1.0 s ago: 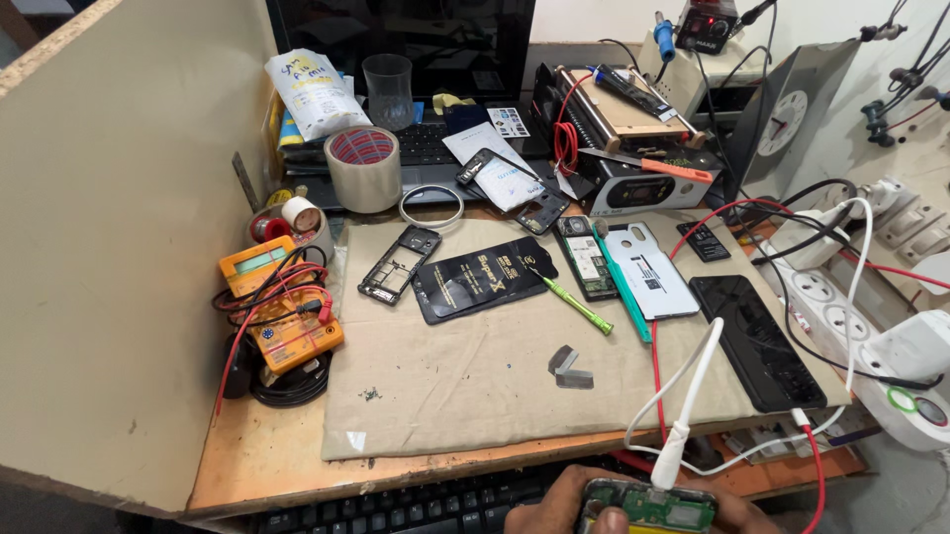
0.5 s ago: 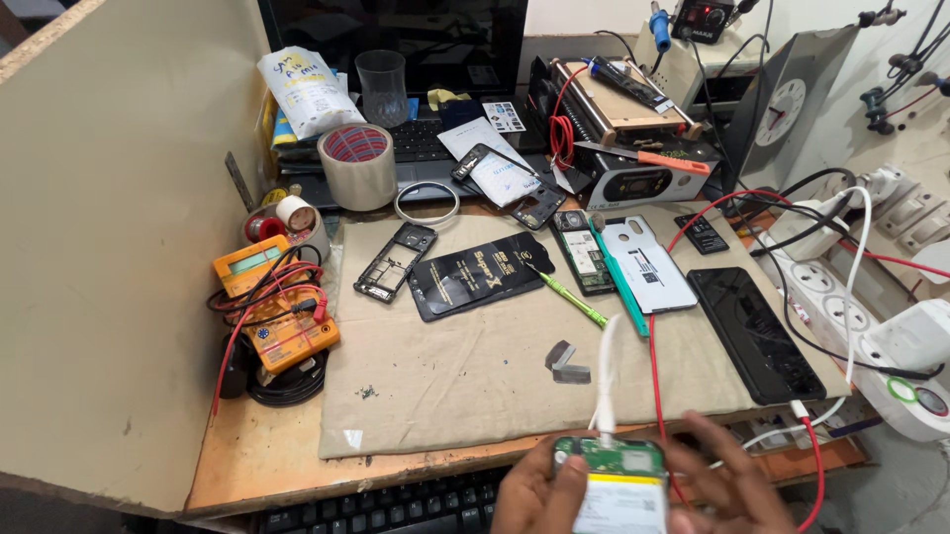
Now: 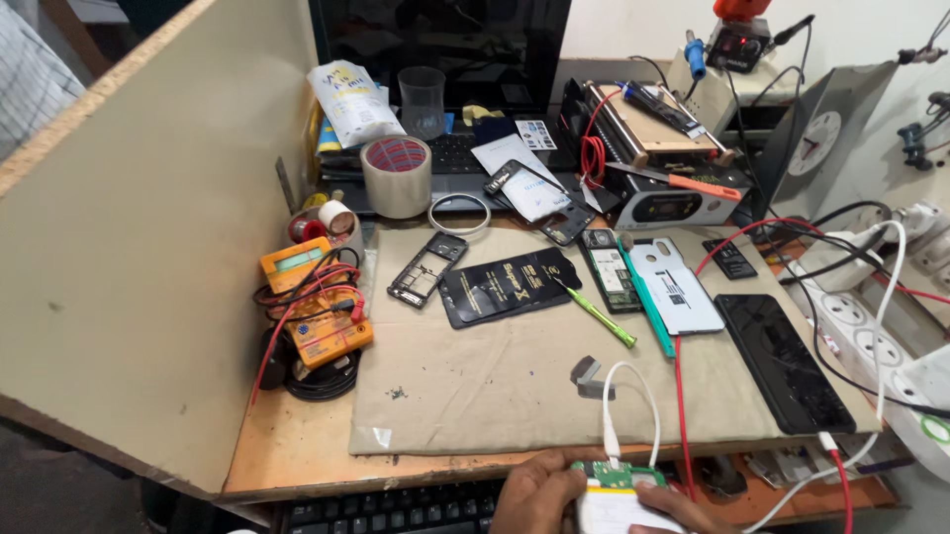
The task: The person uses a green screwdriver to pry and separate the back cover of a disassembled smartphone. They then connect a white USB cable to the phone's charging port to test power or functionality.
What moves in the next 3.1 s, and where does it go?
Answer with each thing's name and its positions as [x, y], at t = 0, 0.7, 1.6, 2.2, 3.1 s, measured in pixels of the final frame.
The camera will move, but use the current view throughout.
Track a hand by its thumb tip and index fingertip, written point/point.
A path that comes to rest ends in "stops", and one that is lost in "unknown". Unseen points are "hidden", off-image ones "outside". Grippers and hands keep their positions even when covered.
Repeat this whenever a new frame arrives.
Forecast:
opened smartphone with exposed battery: [622, 503] [695, 501] [733, 525] outside [693, 483]
white USB cable: [613, 383] [616, 408] [637, 526] outside [881, 385]
left hand: [580, 475]/[605, 460] [643, 516]/[649, 490] outside/[667, 525] outside outside/[593, 455]
right hand: [638, 531]/[626, 490] [712, 487]/[684, 481] outside outside [788, 533]/[791, 412]

